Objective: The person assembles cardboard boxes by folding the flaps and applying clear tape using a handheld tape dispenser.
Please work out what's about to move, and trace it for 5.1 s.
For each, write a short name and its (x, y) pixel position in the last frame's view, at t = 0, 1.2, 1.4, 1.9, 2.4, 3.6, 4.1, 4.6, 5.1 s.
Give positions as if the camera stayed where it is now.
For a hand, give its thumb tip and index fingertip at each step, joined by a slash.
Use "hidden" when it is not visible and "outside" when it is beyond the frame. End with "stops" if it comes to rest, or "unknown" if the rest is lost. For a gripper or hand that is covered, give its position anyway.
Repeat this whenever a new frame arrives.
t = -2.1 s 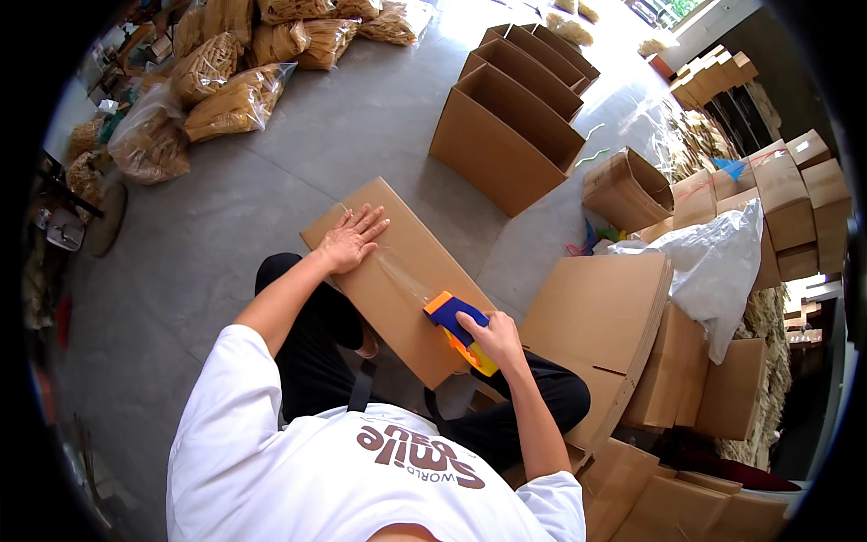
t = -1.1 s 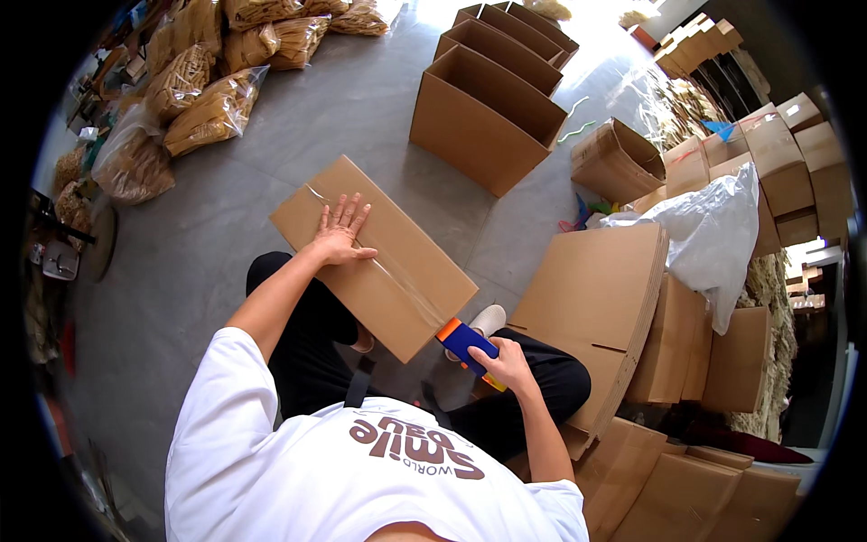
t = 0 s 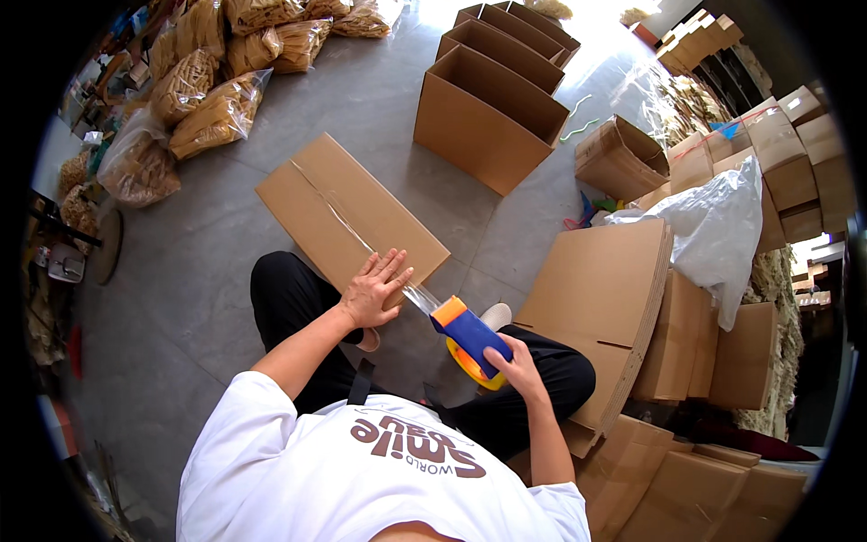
blue and orange tape dispenser: (471, 339) (445, 351) (467, 353) (453, 355) (439, 362) (431, 369) (428, 373) (421, 370) (437, 366)
left hand: (397, 307)/(412, 269) (396, 276)/(402, 253) (411, 296)/(413, 293) (412, 313)/(417, 328) (394, 326)/(402, 330) (389, 345)/(395, 352) (393, 348)/(393, 344) (397, 360)/(398, 356) (398, 386)/(401, 382)
right hand: (485, 352)/(484, 349) (475, 324)/(456, 337) (504, 337)/(481, 341) (498, 343)/(475, 340) (461, 396)/(458, 367) (439, 415)/(445, 385) (434, 421)/(445, 387) (414, 419)/(421, 377) (418, 412)/(427, 379)

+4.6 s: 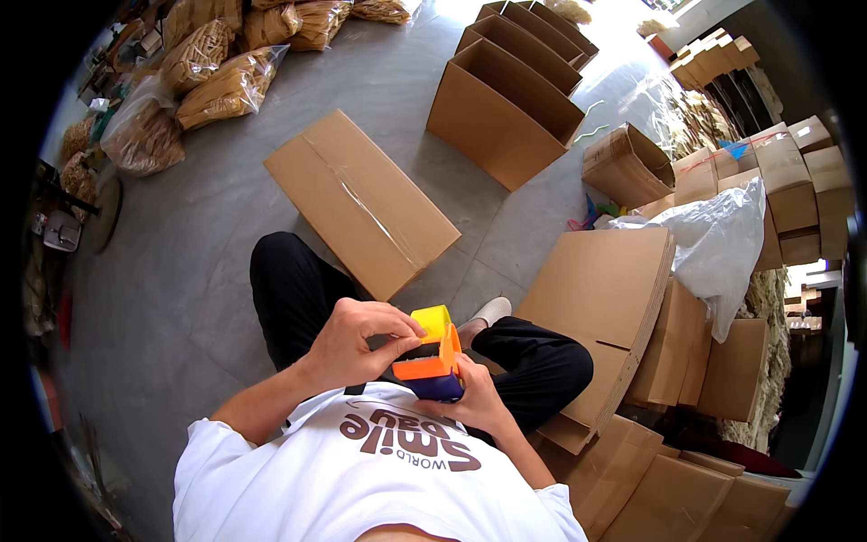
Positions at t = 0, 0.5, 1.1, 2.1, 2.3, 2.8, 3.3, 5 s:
blue and orange tape dispenser: (431, 356) (448, 353) (457, 349) (471, 284) (477, 292) (611, 264) (640, 375) (581, 363)
brown cardboard box: (362, 205) (362, 205) (362, 205) (368, 222) (382, 228) (511, 107) (503, 159) (503, 159)
brown cardboard box: (593, 312) (593, 312) (593, 312) (593, 312) (593, 312) (593, 312) (593, 312) (573, 255)
left hand: (413, 343)/(415, 340) (414, 370)/(419, 366) (416, 364)/(427, 360) (326, 153)/(305, 141) (342, 151)/(315, 140) (351, 120)/(307, 103) (473, 226)/(447, 184) (572, 285)/(580, 247)
right hand: (421, 406)/(430, 363) (425, 398)/(437, 366) (437, 384)/(447, 355) (461, 278)/(460, 280) (474, 281)/(469, 283) (591, 267)/(602, 260) (619, 369)/(632, 382) (557, 370)/(573, 381)

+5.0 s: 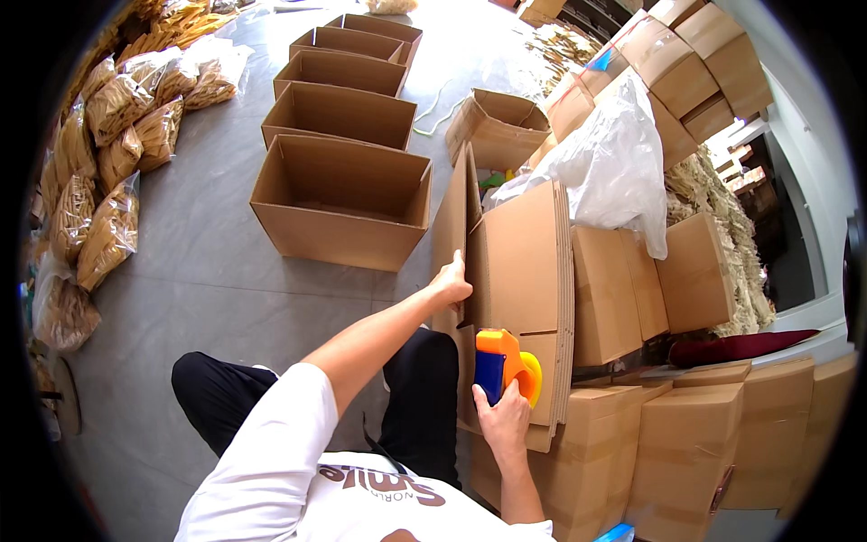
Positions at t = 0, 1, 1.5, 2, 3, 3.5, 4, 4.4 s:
blue and orange tape dispenser: (503, 367) (464, 387) (341, 323) (367, 374) (328, 365) (312, 357) (430, 272) (359, 350)
brown cardboard box: (452, 257) (124, 317) (257, 354) (257, 365) (291, 353) (311, 354) (307, 350) (309, 361)
left hand: (462, 290)/(457, 246) (187, 470)/(134, 426) (289, 419)/(266, 384) (248, 388)/(193, 365) (223, 326)/(218, 301) (238, 397)/(238, 361) (269, 351)/(226, 294) (260, 325)/(235, 300)
right hand: (478, 388)/(503, 387) (389, 437)/(451, 418) (335, 363)/(349, 340) (366, 408)/(361, 386) (325, 395)/(330, 374) (313, 381)/(319, 367) (425, 291)/(423, 274) (362, 358)/(360, 357)

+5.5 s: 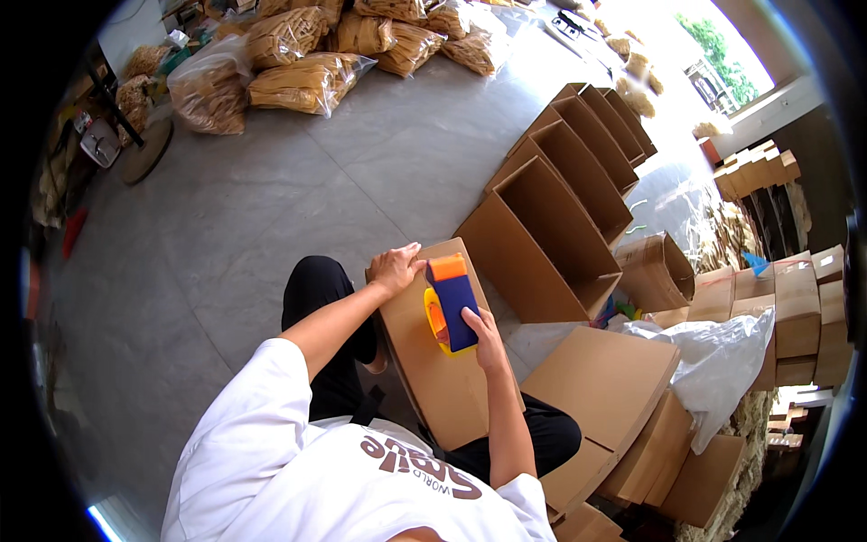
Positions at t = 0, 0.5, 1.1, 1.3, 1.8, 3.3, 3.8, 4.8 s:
blue and orange tape dispenser: (451, 304) (448, 311) (450, 309) (459, 343) (456, 351) (457, 347) (466, 399) (497, 402)
brown cardboard box: (440, 346) (440, 344) (440, 344) (440, 344) (438, 340) (421, 259) (423, 262) (448, 319)
left hand: (424, 262)/(418, 246) (434, 246)/(427, 266) (430, 250)/(423, 253) (398, 202)/(392, 203) (403, 279)/(397, 278) (425, 278)/(423, 240) (424, 290)/(425, 243) (403, 242)/(394, 231)
right hand: (462, 311)/(448, 314) (460, 318)/(450, 326) (458, 326)/(453, 326) (465, 355)/(461, 355) (463, 368)/(462, 367) (466, 360)/(464, 357) (455, 389)/(464, 400) (520, 386)/(510, 382)

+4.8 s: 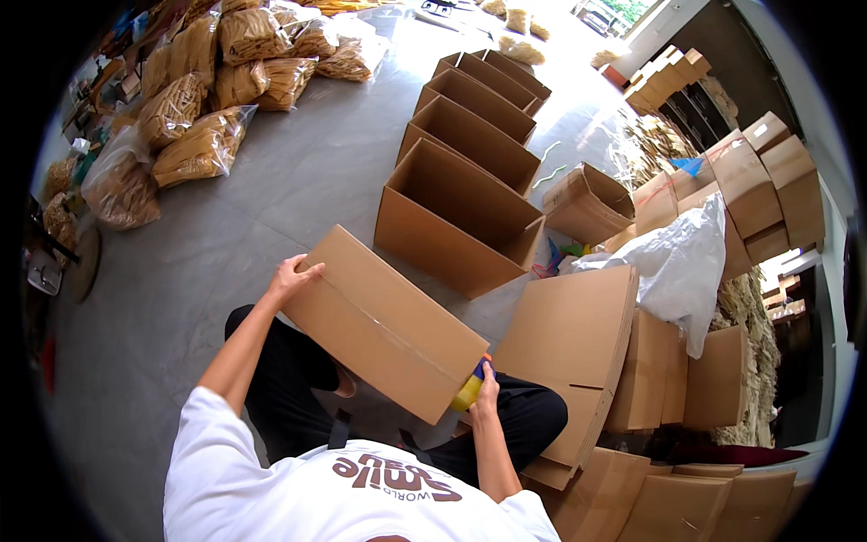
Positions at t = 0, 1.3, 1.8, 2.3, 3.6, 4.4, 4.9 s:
blue and orange tape dispenser: (473, 385) (559, 371) (608, 403) (615, 422) (624, 421) (447, 325) (395, 369)
brown cardboard box: (458, 220) (458, 220) (488, 168) (514, 115) stops
brown cardboard box: (383, 322) (427, 282) (459, 210) (494, 166) stops
brown cardboard box: (565, 355) (565, 355) (565, 355) (565, 355) (532, 307) (354, 323) (325, 344)
open brown cardboard box: (470, 146) (470, 146) (496, 136) (510, 88) stops
open brown cardboard box: (477, 104) (477, 104) (500, 106) hidden (504, 65) stops
open brown cardboard box: (488, 79) (488, 79) (501, 83) hidden (511, 51) stops
left hand: (322, 266)/(314, 259) (413, 304)/(402, 314) (449, 183)/(448, 186) (514, 345)/(517, 315) (537, 321)/(539, 322) (365, 349)/(371, 344) (266, 238)/(257, 239)
right hand: (488, 362)/(478, 361) (585, 385)/(571, 375) (633, 426)/(609, 414) (592, 415)/(608, 430) (625, 435)/(625, 425) (435, 356)/(454, 331) (376, 415)/(409, 377)

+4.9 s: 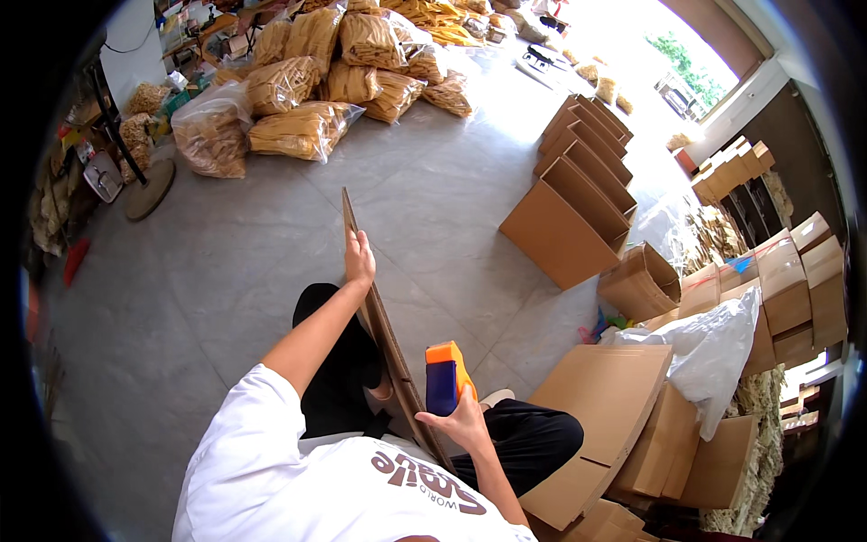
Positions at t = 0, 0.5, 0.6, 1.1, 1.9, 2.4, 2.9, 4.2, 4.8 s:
blue and orange tape dispenser: (447, 378) (467, 376) (480, 377) (530, 305) (509, 437) (463, 358) (525, 343) (447, 338) (444, 343)
brown cardboard box: (386, 339) (390, 341) (395, 338) (441, 333) (447, 354) (459, 349) (446, 353) (438, 354) (438, 354)
left hand: (358, 228)/(345, 227) (349, 243)/(331, 235) (344, 261)/(339, 246) (397, 340)/(389, 301) (393, 314)/(405, 280) (372, 329)/(386, 307) (419, 310)/(404, 259) (425, 274)/(420, 280) (401, 246)/(396, 247)
right hand: (418, 415)/(456, 389) (441, 400)/(477, 388) (447, 397)/(483, 390) (500, 313)/(532, 315) (478, 460)/(511, 451) (450, 380)/(468, 370) (548, 350)/(533, 342) (464, 339)/(455, 346) (452, 354)/(456, 356)

